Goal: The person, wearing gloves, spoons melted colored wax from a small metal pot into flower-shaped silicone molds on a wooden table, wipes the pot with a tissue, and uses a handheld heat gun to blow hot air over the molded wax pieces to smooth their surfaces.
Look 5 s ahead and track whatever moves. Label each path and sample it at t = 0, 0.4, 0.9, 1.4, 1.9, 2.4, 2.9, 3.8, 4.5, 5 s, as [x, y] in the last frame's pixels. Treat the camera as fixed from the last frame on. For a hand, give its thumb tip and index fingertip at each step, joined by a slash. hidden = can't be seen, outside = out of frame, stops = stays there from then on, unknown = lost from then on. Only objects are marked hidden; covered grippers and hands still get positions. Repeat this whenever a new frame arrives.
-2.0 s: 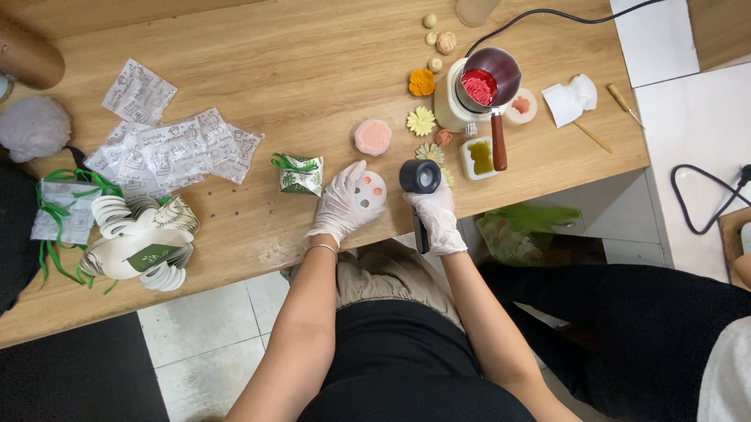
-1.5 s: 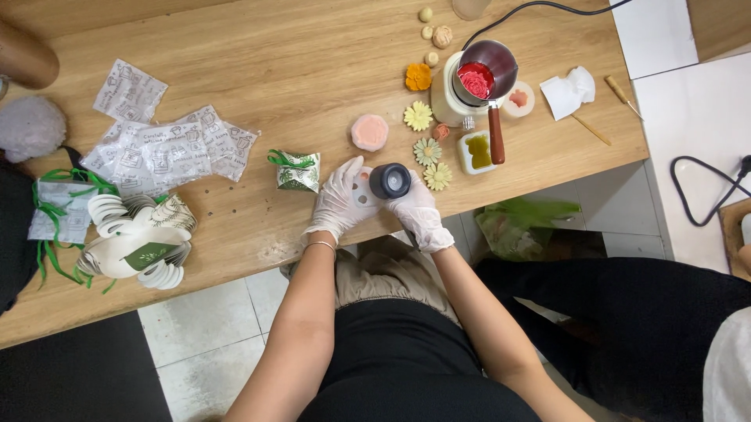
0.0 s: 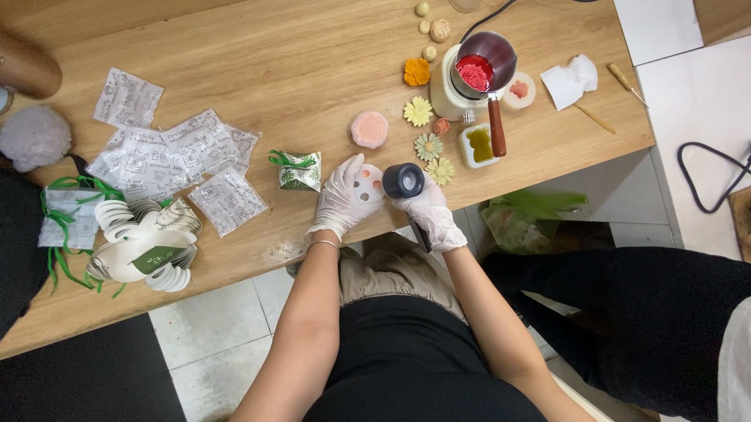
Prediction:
black handheld heat gun: [404, 185] [405, 188] [407, 188] [407, 186] [396, 181] [379, 176] [385, 171] [382, 173] [393, 171] [397, 185]
right hand: [392, 200]/[402, 175] [395, 204]/[403, 180] [397, 203]/[407, 178] [394, 199]/[404, 176] [384, 197]/[398, 171] [380, 185]/[386, 165] [384, 183]/[390, 162] [381, 189]/[387, 166] [388, 187]/[396, 163] [392, 203]/[395, 179]

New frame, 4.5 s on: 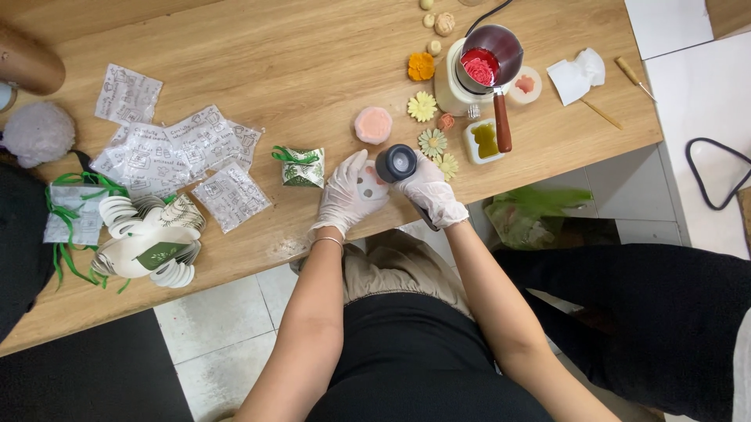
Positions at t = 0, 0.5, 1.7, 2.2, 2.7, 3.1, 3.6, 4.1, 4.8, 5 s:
left hand: [386, 196]/[362, 150] [384, 197]/[363, 150] [385, 197]/[364, 149] [384, 202]/[359, 148] [371, 208]/[346, 157] [363, 204]/[349, 156] [357, 221]/[340, 174] [384, 210]/[351, 146] [378, 202]/[350, 151] [379, 200]/[349, 149]
right hand: [392, 183]/[400, 159] [395, 199]/[398, 175] [392, 199]/[395, 176] [381, 178]/[395, 161] [381, 179]/[391, 162] [378, 177]/[389, 160] [376, 179]/[390, 162] [377, 188]/[392, 166] [383, 185]/[389, 164] [380, 188]/[386, 168]

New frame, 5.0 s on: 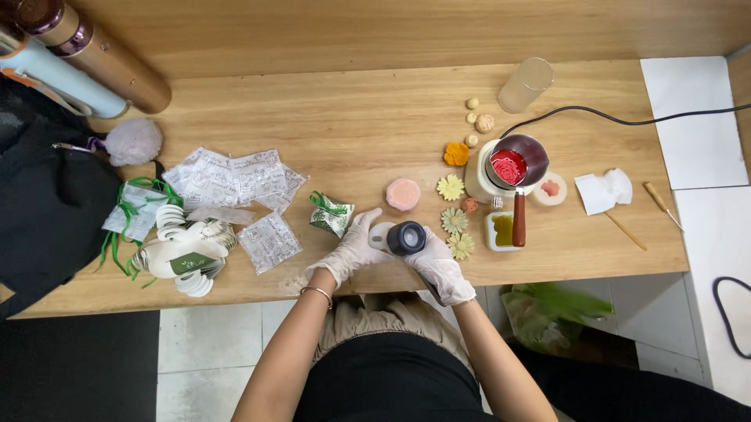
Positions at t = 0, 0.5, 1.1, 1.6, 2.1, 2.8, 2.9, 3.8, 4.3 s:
black handheld heat gun: [406, 240] [415, 250] [417, 258] [413, 258] [415, 248] [419, 249] [417, 248] stops
left hand: [394, 260]/[379, 208] [389, 262]/[382, 213] [386, 269]/[384, 215] [378, 266]/[387, 216] [379, 266]/[387, 215] [379, 254]/[387, 215] [377, 253]/[387, 214] [394, 262]/[386, 213] [392, 266]/[386, 213]
right hand: [397, 250]/[407, 233] [407, 265]/[415, 241] [403, 268]/[420, 250] [396, 264]/[415, 249] [400, 255]/[418, 242] [410, 253]/[420, 235] stops

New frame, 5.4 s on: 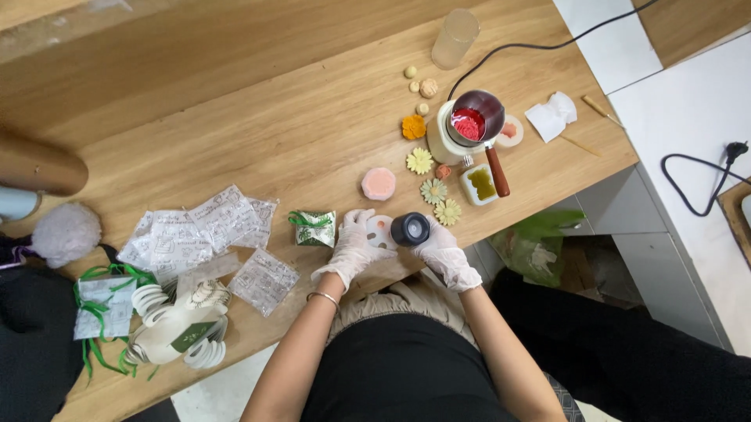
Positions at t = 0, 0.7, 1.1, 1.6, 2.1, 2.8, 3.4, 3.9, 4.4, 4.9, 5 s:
black handheld heat gun: [411, 231] [399, 222] [390, 222] [389, 221] [395, 221] [421, 221] [422, 223] [410, 183] [403, 177] stops
left hand: [393, 255]/[371, 210] [393, 254]/[372, 209] [392, 254]/[373, 210] [392, 254]/[374, 211] [394, 253]/[374, 209] [396, 247]/[396, 225] [405, 248]/[396, 215] [387, 211]/[366, 161] [390, 209]/[364, 160] [388, 206]/[364, 165] [389, 209]/[364, 166]
right hand: [404, 241]/[411, 224] [396, 235]/[402, 210] [385, 237]/[393, 211] [381, 234]/[392, 210] [390, 235]/[395, 211] [417, 239]/[420, 213] [417, 238]/[423, 213] [403, 203]/[406, 181] [398, 196]/[399, 180] stops

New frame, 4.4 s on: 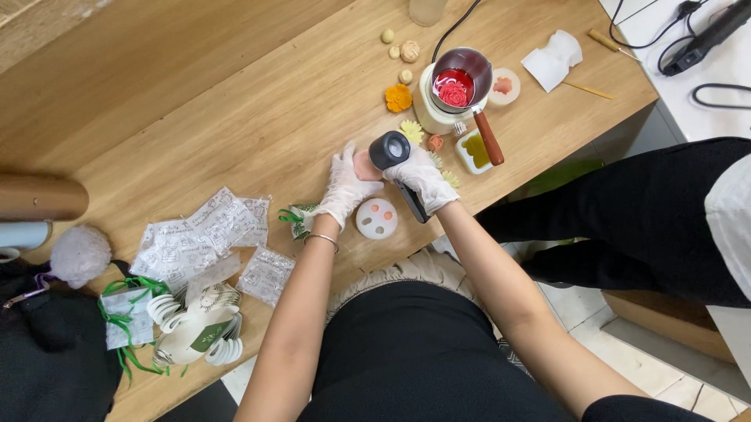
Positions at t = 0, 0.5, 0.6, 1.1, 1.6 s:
left hand: [383, 189]/[350, 140] [381, 185]/[352, 145] [383, 188]/[352, 146] [366, 164]/[354, 151] [369, 167]/[355, 152]

